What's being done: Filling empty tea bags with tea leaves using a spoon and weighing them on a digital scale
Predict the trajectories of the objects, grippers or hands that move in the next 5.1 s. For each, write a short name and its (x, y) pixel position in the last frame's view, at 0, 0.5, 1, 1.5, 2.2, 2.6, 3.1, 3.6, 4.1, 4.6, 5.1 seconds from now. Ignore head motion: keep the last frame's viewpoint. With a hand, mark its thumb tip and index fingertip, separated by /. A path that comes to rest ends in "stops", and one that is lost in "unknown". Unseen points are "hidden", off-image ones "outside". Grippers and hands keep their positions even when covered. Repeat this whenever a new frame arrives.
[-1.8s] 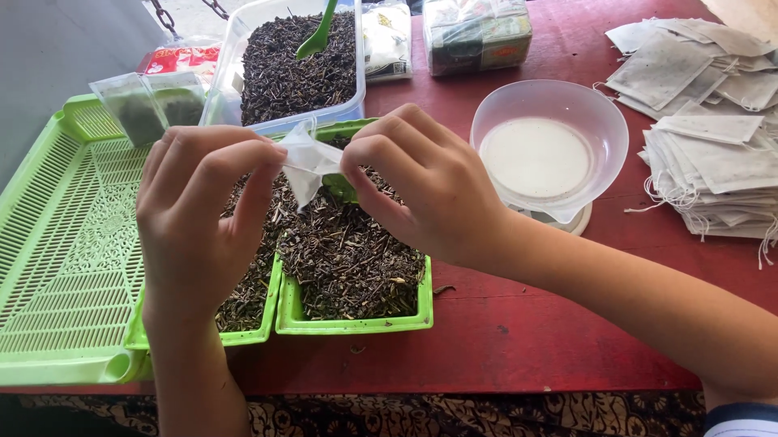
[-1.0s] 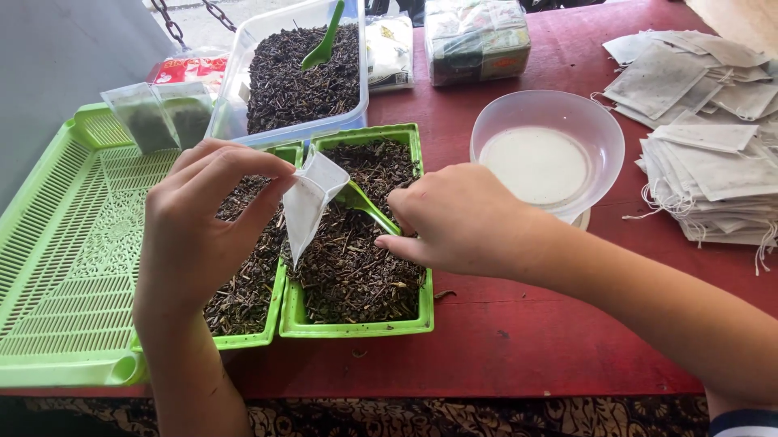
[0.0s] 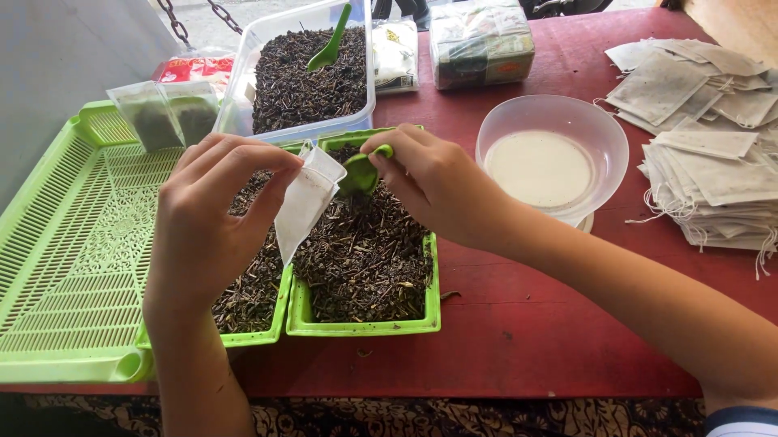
white drawstring tea bag: (305, 199) (302, 201) (300, 212) (300, 216) (293, 217) (296, 215) (295, 214) (287, 210) stops
green plastic spoon: (363, 169) (366, 163) (373, 178) (381, 179) (384, 169) (379, 177) (368, 155) (348, 210) (345, 207) (371, 151) (369, 173)
left hand: (297, 171)/(293, 170) (296, 173)/(293, 168) (302, 182)/(298, 176) (303, 187)/(301, 183) (294, 183)/(297, 177) (297, 184)/(301, 177) (297, 182)/(299, 175) (286, 176)/(289, 173) stops
right hand: (378, 162)/(369, 155) (383, 161)/(377, 155) (382, 157)/(377, 172) (385, 153)/(382, 179) (403, 129)/(390, 156) (396, 141)/(383, 164) (389, 145)/(383, 144) (371, 198)/(363, 193) (364, 208)/(362, 197) (392, 149)/(389, 142) (385, 155)/(388, 162)

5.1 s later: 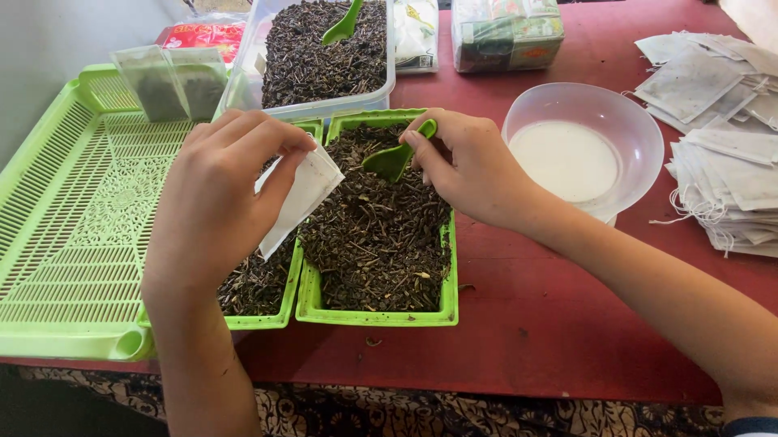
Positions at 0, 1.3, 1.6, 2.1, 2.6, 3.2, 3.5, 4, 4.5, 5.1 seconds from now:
white drawstring tea bag: (300, 192) (302, 201) (302, 201) (303, 197) (315, 204) (323, 203) (320, 199) (330, 205) (343, 219) (337, 220)
green plastic spoon: (396, 157) (397, 170) (399, 174) (404, 153) (395, 163) (385, 167) (379, 169) (371, 169) (356, 143) (326, 136)
left hand: (304, 156)/(305, 151) (311, 167)/(314, 161) (312, 170)/(314, 162) (311, 168)/(315, 160) (326, 179)/(328, 174) (333, 175)/(334, 180) (329, 177)/(333, 174) (340, 178)/(341, 175) (331, 183)/(326, 168) (325, 183)/(303, 182)
right hand: (407, 138)/(409, 147) (413, 132)/(404, 156) (417, 132)/(407, 157) (431, 113)/(418, 134) (417, 121)/(402, 142) (401, 136)/(397, 153) (397, 139)/(382, 155) (377, 151)/(366, 167) (342, 120)/(338, 141) (309, 107)/(340, 127)

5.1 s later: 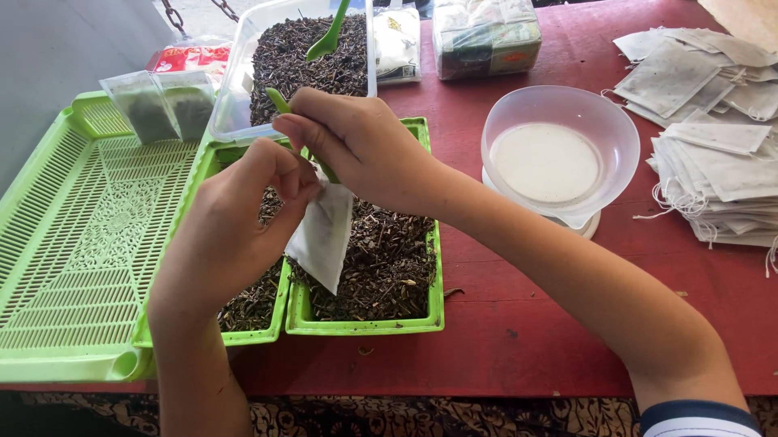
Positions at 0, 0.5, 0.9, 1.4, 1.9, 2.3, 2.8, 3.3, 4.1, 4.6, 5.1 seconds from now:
white drawstring tea bag: (321, 231) (324, 235) (323, 242) (320, 246) (304, 225) (298, 220) (306, 211) (309, 218) (289, 189) (185, 174) (297, 198)
green plastic spoon: (305, 151) (334, 151) (342, 164) (355, 148) (329, 171) (350, 148) (364, 144) (360, 146) (363, 152) stops
left hand: (308, 195)/(284, 196) (316, 199)/(307, 189) (318, 209)/(310, 203) (319, 211)/(309, 202) (311, 208)/(307, 199) (297, 195)/(294, 181) (299, 192)/(298, 178) (294, 188)/(289, 175) (238, 142)/(236, 134) (174, 131)/(137, 115) (256, 145)/(261, 136)
right hand: (286, 124)/(319, 141) (308, 109)/(337, 122) (318, 123)/(339, 147) (339, 85)/(343, 118) (317, 122)/(320, 144) (353, 77)/(350, 115) (363, 101)/(381, 114) (371, 146)/(371, 135) (378, 158)/(370, 153) (376, 154)/(369, 151) (378, 149)/(375, 152)

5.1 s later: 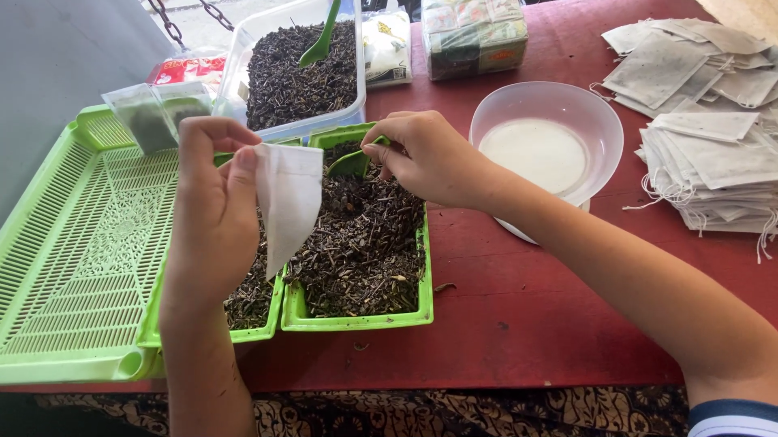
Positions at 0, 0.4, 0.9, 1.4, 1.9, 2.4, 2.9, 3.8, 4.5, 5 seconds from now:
white drawstring tea bag: (288, 200) (283, 201) (271, 196) (295, 216) (300, 220) (297, 219) (309, 214) (315, 213) (322, 211) (323, 208)
green plastic spoon: (355, 160) (362, 164) (366, 166) (374, 163) (376, 143) (372, 144) (361, 160) (350, 166) (339, 169) (338, 167)
left hand: (247, 151)/(252, 142) (244, 155)/(247, 144) (230, 156)/(237, 141) (280, 181)/(284, 163) (288, 186)/(295, 166) (289, 184)/(282, 153) (302, 189)/(302, 164) (308, 191)/(310, 176) (311, 186)/(311, 174) (310, 185)/(308, 173)
right hand: (368, 151)/(365, 154) (374, 146)/(380, 164) (374, 143)/(387, 166) (385, 132)/(393, 145) (395, 106)/(400, 123) (392, 102)/(402, 117) (370, 124)/(382, 140) (348, 124)/(354, 148) (332, 151)/(341, 163) (338, 151)/(346, 158)

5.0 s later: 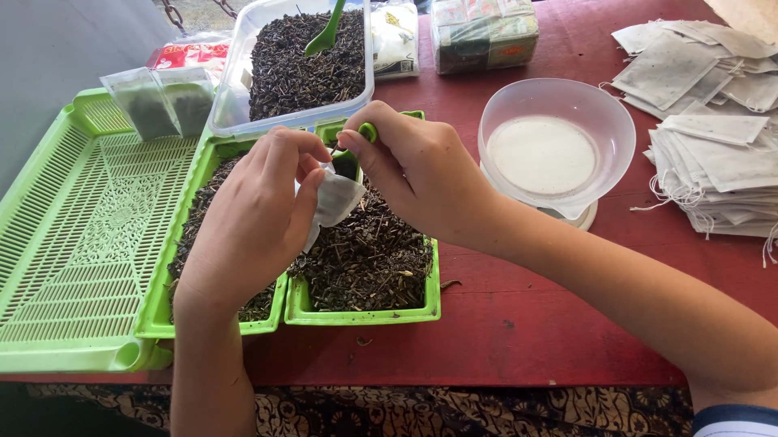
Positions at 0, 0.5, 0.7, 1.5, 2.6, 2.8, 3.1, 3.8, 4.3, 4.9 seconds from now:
white drawstring tea bag: (331, 200) (326, 198) (326, 198) (321, 195) (320, 198) (315, 193) (314, 189) (314, 185) (310, 184) (303, 182)
green plastic spoon: (349, 158) (353, 143) (354, 143) (343, 157) (355, 130) (341, 137) (337, 136) (341, 113) (333, 111) (325, 113)
left hand: (318, 175)/(316, 163) (314, 174)/(311, 158) (312, 172)/(310, 158) (311, 167)/(306, 159) (307, 162)/(299, 153) (301, 160)/(292, 152) (297, 156)/(288, 146) (290, 153)/(280, 142) (287, 152)/(267, 134) (276, 147)/(255, 128)
right hand: (350, 141)/(358, 148) (360, 127)/(357, 129) (363, 128)/(358, 128) (348, 144)/(350, 151) (368, 116)/(367, 116) (363, 135)/(359, 125) (362, 139)/(360, 132) (378, 115)/(364, 104) (369, 122)/(354, 105) (362, 146)/(344, 121)

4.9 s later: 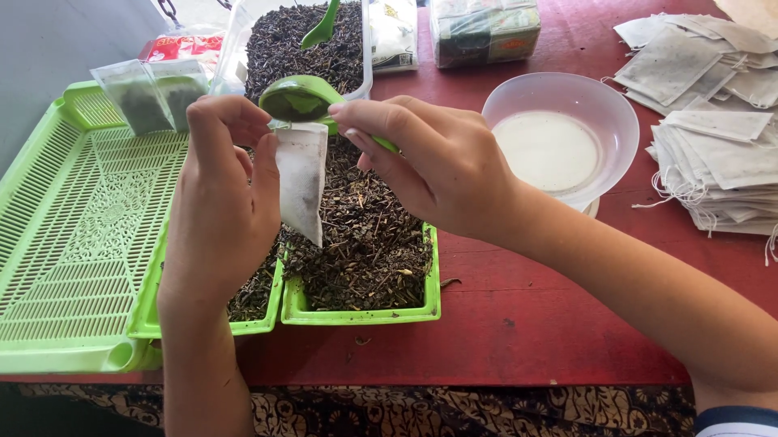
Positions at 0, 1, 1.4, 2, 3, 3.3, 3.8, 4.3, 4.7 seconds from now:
white drawstring tea bag: (299, 178) (298, 165) (289, 177) (300, 119) (422, 138) (421, 143) (411, 143) (412, 156) (405, 152)
green plastic spoon: (322, 107) (364, 157) (362, 144) (362, 144) (362, 144) (362, 144) (362, 144) (362, 144) hidden
left hand: (270, 142)/(249, 122) (256, 134)/(244, 117) (231, 121)/(204, 108) (217, 132)/(251, 97) (419, 199)/(403, 200) (423, 195)/(404, 193) (407, 180)/(398, 175) (412, 194)/(416, 173) (405, 188)/(410, 177)
right hand: (361, 142)/(342, 115) (351, 185)/(371, 164) (331, 196)/(295, 169) (350, 151)/(347, 153) (429, 190)/(441, 193) (430, 190)/(451, 197) (429, 186)/(430, 178) (439, 176)/(436, 183) (438, 178)/(426, 175)

